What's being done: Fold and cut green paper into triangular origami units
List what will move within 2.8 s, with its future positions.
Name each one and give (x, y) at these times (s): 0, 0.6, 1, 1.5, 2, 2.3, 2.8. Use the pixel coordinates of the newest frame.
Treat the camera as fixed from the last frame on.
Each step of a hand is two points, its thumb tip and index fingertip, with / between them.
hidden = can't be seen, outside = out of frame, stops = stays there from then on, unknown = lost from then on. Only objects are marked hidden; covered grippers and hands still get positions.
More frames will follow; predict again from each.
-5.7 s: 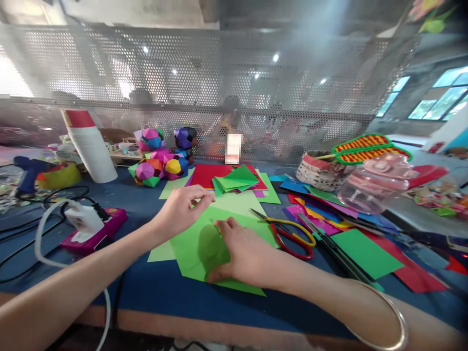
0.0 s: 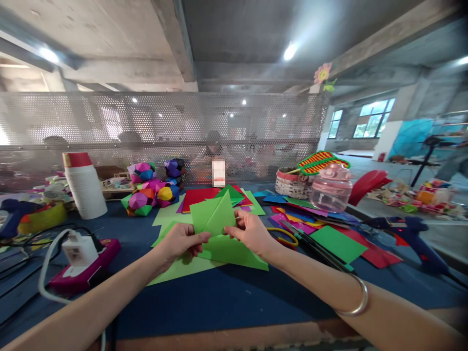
left hand: (215, 235)/(204, 244) (213, 234)/(196, 243) (210, 232)/(193, 240) (205, 228)/(193, 239) (202, 222)/(193, 239) (197, 219)/(191, 232) (195, 218)/(196, 226)
right hand: (220, 231)/(224, 222) (223, 227)/(234, 228) (225, 227)/(233, 227) (226, 225)/(236, 226) (228, 224)/(227, 216) (233, 228)/(228, 206) (235, 213)/(230, 213)

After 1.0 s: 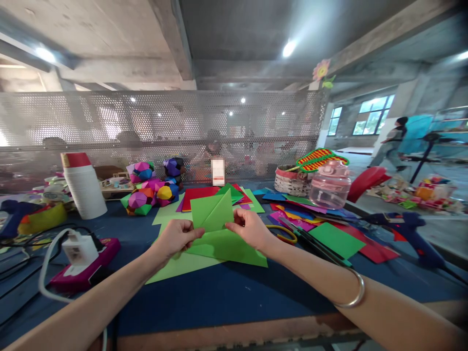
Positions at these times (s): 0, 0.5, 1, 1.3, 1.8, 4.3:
folded light green paper: (212, 213) (212, 211) (213, 211) (211, 211) (215, 219) (233, 273)
red and yellow scissors: (282, 234) (282, 234) (282, 234) (282, 234) (282, 234) (192, 228)
left hand: (209, 230)/(192, 239) (204, 227)/(192, 237) (202, 221)/(193, 238) (196, 218)/(190, 231) (194, 217)/(195, 225) (210, 304)/(224, 298)
right hand: (224, 225)/(232, 226) (225, 223)/(235, 225) (227, 222)/(226, 214) (232, 226)/(227, 205) (234, 212)/(229, 211) (201, 216)/(199, 227)

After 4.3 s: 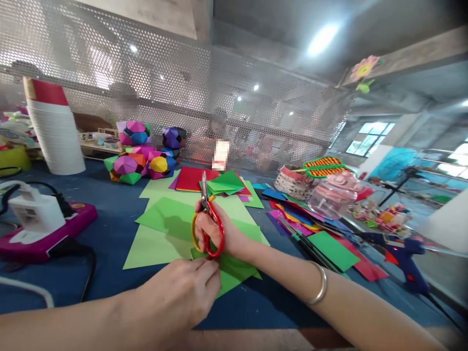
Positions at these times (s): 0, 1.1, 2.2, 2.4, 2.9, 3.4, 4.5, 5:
folded light green paper: (228, 268) (230, 273) (231, 271) (230, 270) (218, 231) (210, 221) (202, 223) (192, 226)
red and yellow scissors: (207, 219) (210, 216) (261, 227) (258, 225) (261, 223) (263, 222) (224, 212) (206, 217)
left hand: (199, 298)/(214, 293) (202, 301)/(217, 289) (211, 289)/(223, 289) (224, 316)/(228, 264) (214, 234)/(209, 240) (200, 206)/(198, 191) (194, 224)/(210, 198) (197, 225)/(213, 210)
right hand: (204, 200)/(198, 212) (201, 206)/(200, 211) (257, 203)/(248, 218) (253, 201)/(242, 217) (249, 218)/(248, 215) (250, 214)/(250, 210) (212, 207)/(218, 206) (198, 205)/(198, 209)

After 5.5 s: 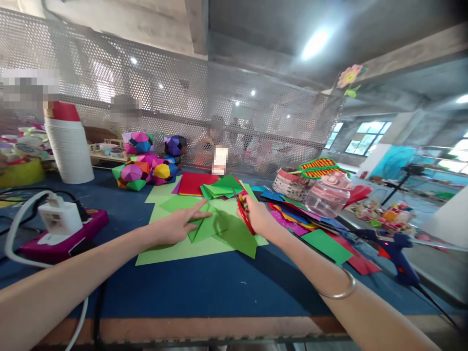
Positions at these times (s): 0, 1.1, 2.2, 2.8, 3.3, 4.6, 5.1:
folded light green paper: (208, 222) (217, 249) (227, 282) (229, 293) (227, 297) stops
red and yellow scissors: (244, 210) (242, 224) stops
green and black utility knife: (314, 252) (302, 240) (308, 332) outside outside outside outside
left hand: (197, 224)/(209, 199) (222, 247)/(220, 228) (225, 281)/(223, 264) (233, 301)/(262, 292) stops
right hand: (238, 210)/(238, 207) (292, 235)/(292, 238) (310, 348)/(291, 311) outside/(281, 322) outside/(276, 350) outside outside/(221, 349)

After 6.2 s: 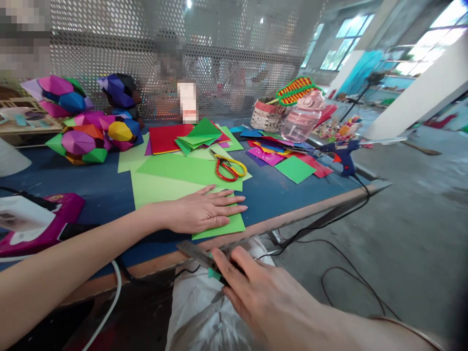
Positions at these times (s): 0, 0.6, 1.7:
folded light green paper: (224, 224) (218, 219) (160, 135)
green and black utility knife: (216, 268) (288, 170) (289, 159)
left hand: (232, 222)/(250, 210) (229, 215)/(222, 186) (165, 134)/(165, 143)
right hand: (230, 286)/(214, 251) (287, 177)/(283, 164) (232, 182)/(231, 175)

